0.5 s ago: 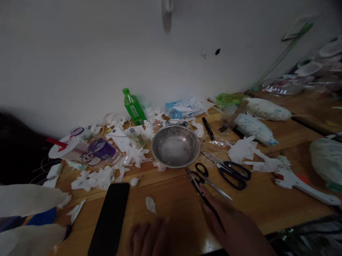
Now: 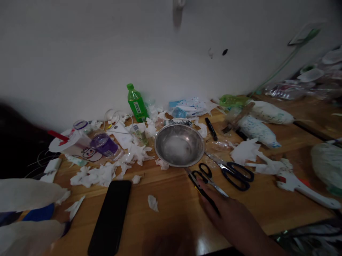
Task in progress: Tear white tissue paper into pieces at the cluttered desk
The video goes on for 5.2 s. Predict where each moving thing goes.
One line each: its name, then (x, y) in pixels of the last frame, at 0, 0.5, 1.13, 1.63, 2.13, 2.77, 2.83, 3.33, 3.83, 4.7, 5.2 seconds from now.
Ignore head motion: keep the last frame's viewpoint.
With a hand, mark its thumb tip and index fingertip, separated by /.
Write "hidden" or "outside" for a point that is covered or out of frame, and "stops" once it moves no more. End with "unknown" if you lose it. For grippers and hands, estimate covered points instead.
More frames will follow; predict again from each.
yellow and black utility knife: (204, 193) (206, 192) (187, 187) (190, 197) (188, 195) (194, 184) (194, 184) (187, 184) (193, 194) (188, 182) (188, 188)
right hand: (205, 199)/(196, 180) (205, 197)/(196, 178) (193, 194)/(182, 177) (203, 206)/(184, 189) (198, 202)/(181, 186) (200, 190)/(189, 173) (200, 190)/(188, 173) (194, 191)/(181, 176) (202, 201)/(185, 183) (195, 188)/(182, 172) (197, 197)/(181, 182)

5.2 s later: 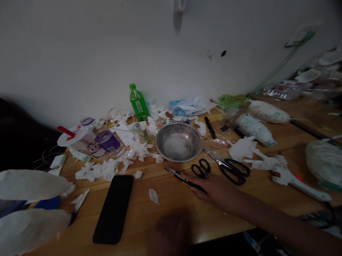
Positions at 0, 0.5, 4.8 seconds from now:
yellow and black utility knife: (187, 182) (205, 182) hidden
left hand: (180, 225)/(189, 218) (179, 227)/(189, 223) (182, 192)/(183, 195)
right hand: (196, 191)/(181, 176) (210, 190)/(199, 173) unknown

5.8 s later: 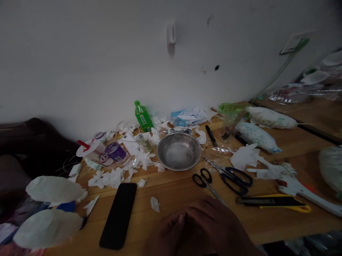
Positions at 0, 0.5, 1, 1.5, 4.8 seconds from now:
left hand: (185, 213)/(193, 214) (172, 205)/(177, 218) (184, 218)/(188, 231) (171, 215)/(186, 218) (161, 233)/(155, 208)
right hand: (199, 214)/(186, 215) (194, 205)/(190, 200) (181, 218)/(179, 225) (196, 216)/(186, 218) (193, 218)/(183, 205)

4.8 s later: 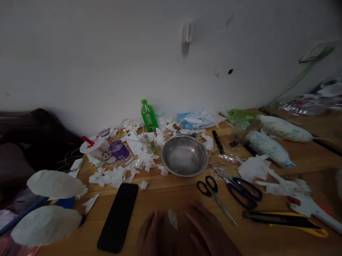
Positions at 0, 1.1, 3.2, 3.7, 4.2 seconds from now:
small oval wad of white tissue: (173, 219) (170, 218) (180, 200) hidden hidden
left hand: (160, 239)/(156, 212) (168, 229)/(165, 204) (173, 213)/(178, 192) (173, 212)/(182, 189) (171, 212)/(182, 188)
right hand: (197, 229)/(187, 214) (189, 200)/(177, 196) unknown

